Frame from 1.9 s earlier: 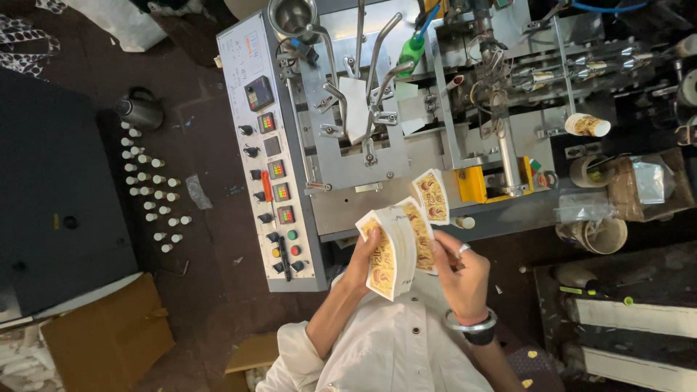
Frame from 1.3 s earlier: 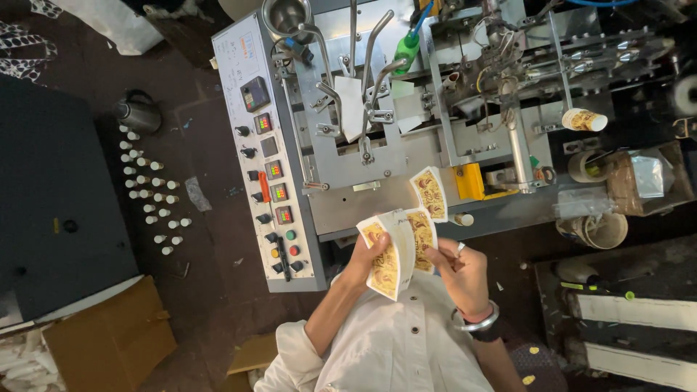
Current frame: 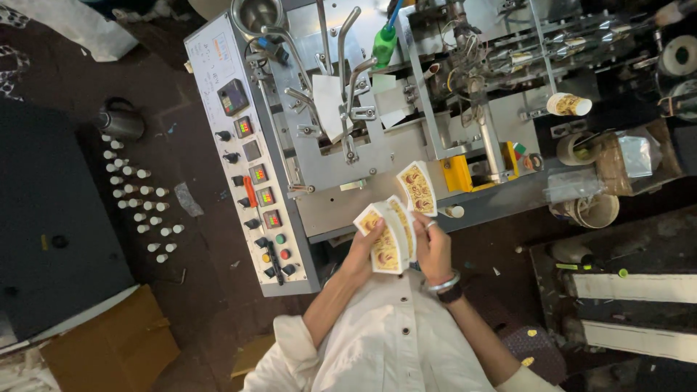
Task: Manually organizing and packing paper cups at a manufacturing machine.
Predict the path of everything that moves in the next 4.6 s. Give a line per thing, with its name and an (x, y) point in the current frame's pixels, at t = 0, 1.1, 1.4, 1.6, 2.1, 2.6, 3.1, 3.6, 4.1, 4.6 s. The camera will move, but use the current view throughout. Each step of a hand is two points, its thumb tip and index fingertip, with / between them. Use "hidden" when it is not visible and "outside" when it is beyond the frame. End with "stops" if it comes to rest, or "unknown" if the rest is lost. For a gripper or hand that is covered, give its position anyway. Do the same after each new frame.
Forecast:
thick stack of printed paper cup blanks: (388, 234) (423, 220) (424, 215) (411, 205) (420, 192) (429, 186) stops
thin bunch of printed cup blanks: hidden hidden hidden hidden hidden hidden (445, 195) (397, 254) (391, 252) (371, 245)
left hand: (380, 221)/(390, 217) (385, 197)/(421, 198) (389, 197)/(426, 193) (394, 191)/(408, 188) (419, 183)/(404, 175) (423, 181)/(422, 175) (391, 219)/(387, 196) (395, 254)/(394, 212) (392, 243)/(389, 231) (371, 230)/(362, 212)
right hand: (417, 222)/(413, 213) (432, 219)/(428, 204) (433, 212)/(431, 195) (431, 195)/(442, 176) (439, 178)/(416, 169) (431, 208)/(445, 187) (431, 212)/(447, 191) (401, 290)/(402, 248) (395, 270)/(396, 242) (377, 260)/(379, 245)

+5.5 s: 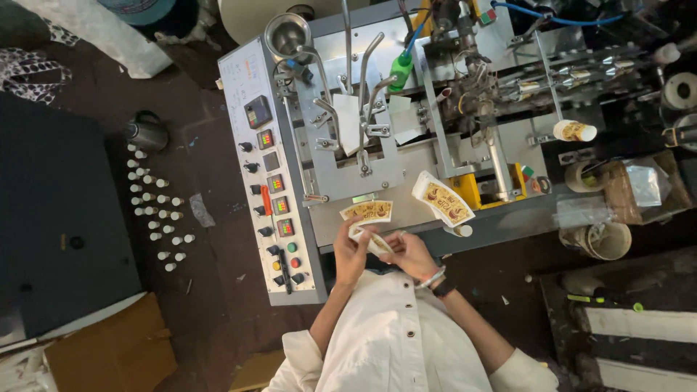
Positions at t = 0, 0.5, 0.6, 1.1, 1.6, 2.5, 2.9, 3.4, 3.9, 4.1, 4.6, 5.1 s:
thin bunch of printed cup blanks: (371, 241) (367, 213) (368, 215) (368, 215) (368, 215) hidden hidden hidden hidden hidden hidden hidden
thin bunch of printed cup blanks: hidden hidden hidden (448, 201) (405, 246) (372, 215) (369, 216) (369, 216) (369, 216) (369, 216) hidden hidden
thin bunch of printed cup blanks: hidden hidden hidden hidden hidden hidden (442, 200) (407, 229) (404, 252) (398, 256) (375, 228) (372, 216)
left hand: (367, 233)/(361, 218) (354, 232)/(342, 208) (356, 233)/(343, 207) (380, 235)/(370, 210) (399, 247)/(394, 235) (358, 235)/(345, 212) (357, 234)/(343, 208) (408, 249)/(399, 202) (405, 259)/(404, 225) (395, 253)/(390, 242) (367, 241)/(352, 215) (358, 236)/(345, 210)
right hand: (380, 259)/(382, 244) (391, 228)/(394, 203) (415, 224)/(425, 201) (446, 219)/(462, 199) (406, 264)/(406, 238) (388, 228)/(389, 200) (442, 217)/(452, 196) (404, 263)/(413, 234) (399, 276)/(403, 249) (397, 277)/(397, 248) (383, 243)/(385, 218) (436, 216)/(449, 194)

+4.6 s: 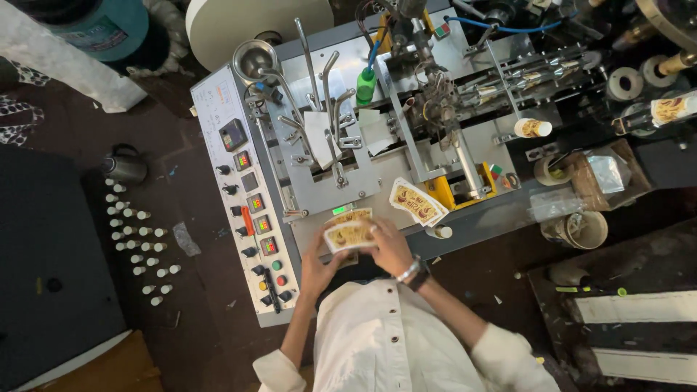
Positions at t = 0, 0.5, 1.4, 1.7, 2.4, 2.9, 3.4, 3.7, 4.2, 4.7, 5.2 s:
thin bunch of printed cup blanks: hidden (412, 200) (378, 266) (385, 260) (353, 244) (341, 226) stops
thin bunch of printed cup blanks: hidden hidden hidden hidden hidden (411, 201) (392, 221) (382, 248) (386, 251) (397, 243) (393, 244)
left hand: (345, 249)/(329, 225) (338, 246)/(322, 221) (377, 254)/(375, 229) (384, 259)/(380, 232) (349, 255)/(336, 231) (336, 247)/(323, 222) (380, 247)/(363, 211) (383, 249)/(370, 210) (388, 256)/(379, 219) (386, 254)/(379, 217) (379, 250)/(371, 215)
right hand: (363, 250)/(362, 225) (412, 219)/(421, 196) (390, 301)/(385, 267) (383, 285)/(385, 262) (367, 260)/(367, 238) (408, 221)/(416, 198) (394, 244)/(402, 226) (392, 286)/(390, 250) (400, 285)/(394, 258) (410, 259)/(411, 245) (414, 254)/(408, 240)

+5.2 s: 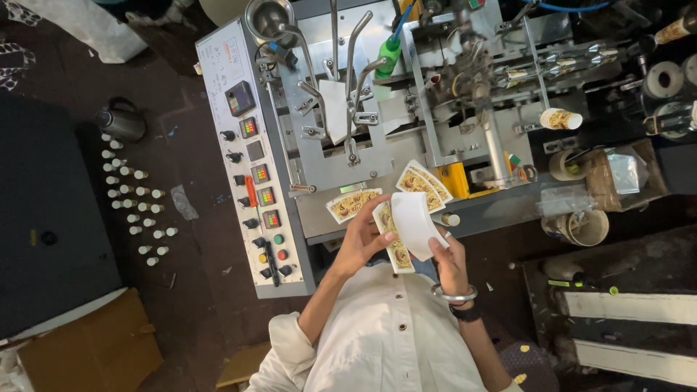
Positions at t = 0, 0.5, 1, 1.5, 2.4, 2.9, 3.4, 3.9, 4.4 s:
thin bunch of printed cup blanks: (407, 230) (406, 228) (409, 227) (422, 223) (391, 236) (411, 236) (410, 244) (389, 240) (388, 240)
left hand: (393, 236)/(388, 197) (391, 230)/(388, 201) (388, 228)/(378, 200) (363, 232)/(372, 206) (382, 230)/(378, 216) (388, 243)/(386, 225) (390, 246)/(387, 237) (405, 262)/(385, 217) (407, 247)/(379, 196)
right hand: (427, 241)/(421, 226) (416, 244)/(424, 225) (444, 239)/(437, 228) (431, 244)/(433, 231) (408, 260)/(406, 231) (407, 248)/(410, 235) (410, 255)/(412, 241) (395, 265)/(397, 244) (381, 273)/(392, 223)

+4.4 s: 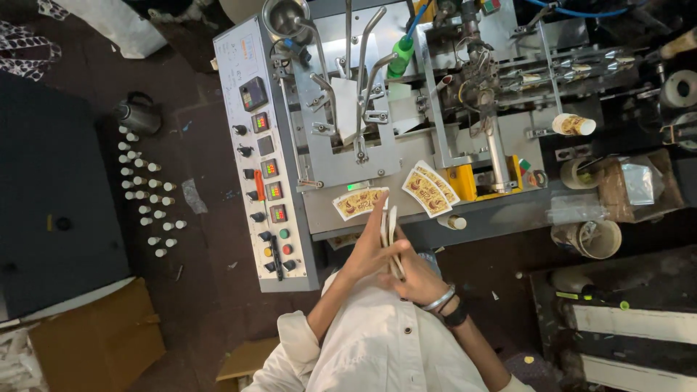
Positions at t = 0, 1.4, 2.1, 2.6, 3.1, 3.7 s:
thin bunch of printed cup blanks: (391, 236) (395, 232) (374, 235) (363, 200) stops
thin bunch of printed cup blanks: hidden hidden hidden hidden (430, 186) (395, 233)
left hand: (410, 245)/(384, 193) (400, 236)/(401, 208) (379, 227)/(374, 212) (352, 220)/(337, 195) (384, 227)/(371, 194) (399, 238)/(397, 211)
right hand: (383, 270)/(396, 220) (401, 258)/(404, 243) (387, 252)/(389, 237) (405, 208)/(420, 183) (418, 218)/(430, 194) (396, 255)/(400, 231)

